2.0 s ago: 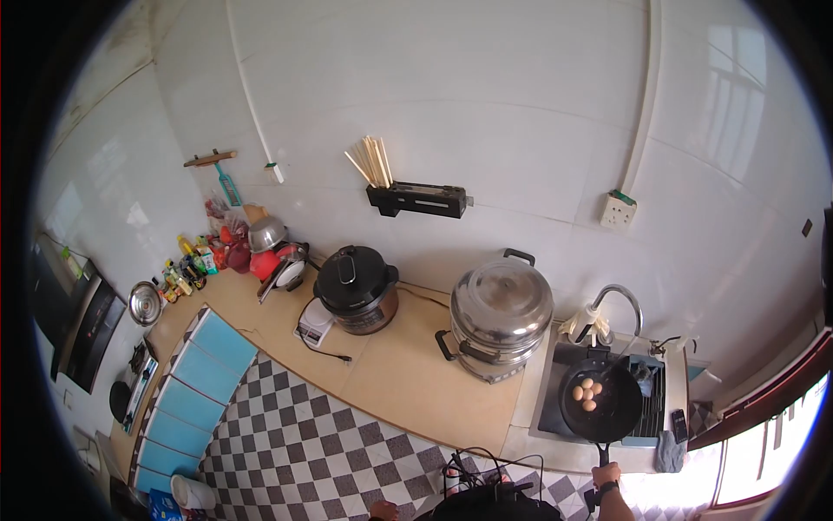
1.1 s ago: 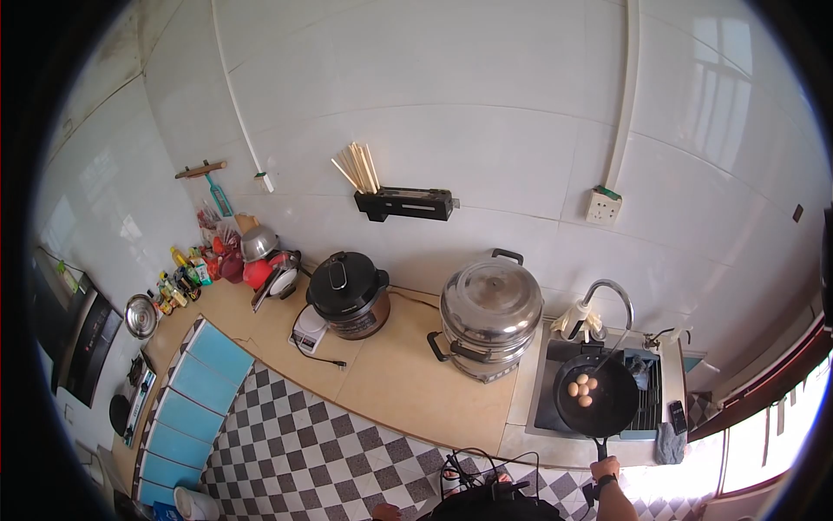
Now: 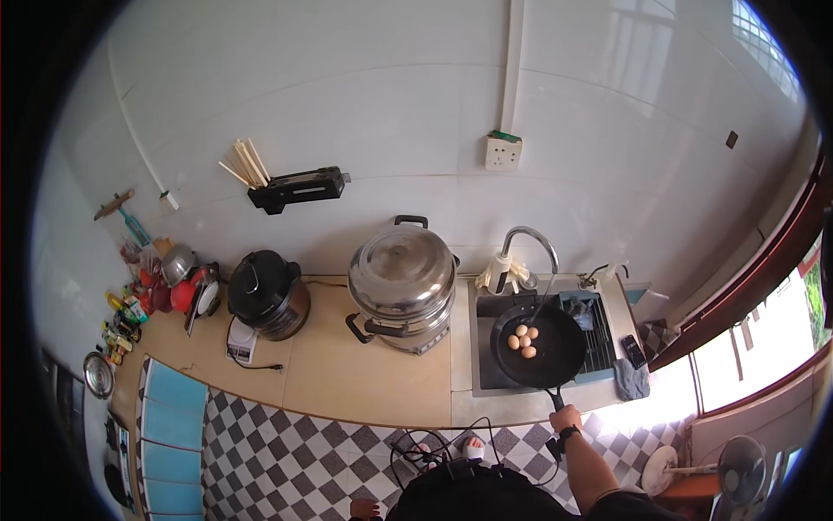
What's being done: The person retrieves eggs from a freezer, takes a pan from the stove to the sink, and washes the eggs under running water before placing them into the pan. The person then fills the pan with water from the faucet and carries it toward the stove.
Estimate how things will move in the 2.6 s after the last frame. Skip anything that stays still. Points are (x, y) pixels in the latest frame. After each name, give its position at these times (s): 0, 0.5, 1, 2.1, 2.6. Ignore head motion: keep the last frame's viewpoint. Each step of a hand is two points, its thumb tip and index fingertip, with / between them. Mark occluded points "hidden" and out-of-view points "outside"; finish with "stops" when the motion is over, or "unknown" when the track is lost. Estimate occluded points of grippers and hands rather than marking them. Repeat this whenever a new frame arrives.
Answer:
right hand: (556, 415)/(562, 414) (555, 415)/(561, 414) (550, 412)/(553, 419) (540, 413)/(545, 418) (536, 412)/(539, 419)

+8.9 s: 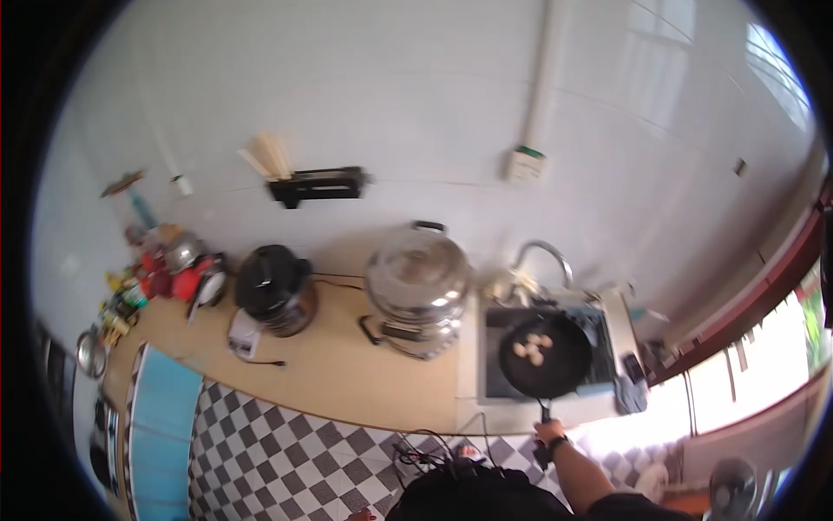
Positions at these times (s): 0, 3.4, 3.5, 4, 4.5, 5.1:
black frying pan: (545, 356) hidden (542, 354) (545, 365) (543, 379) (533, 388)

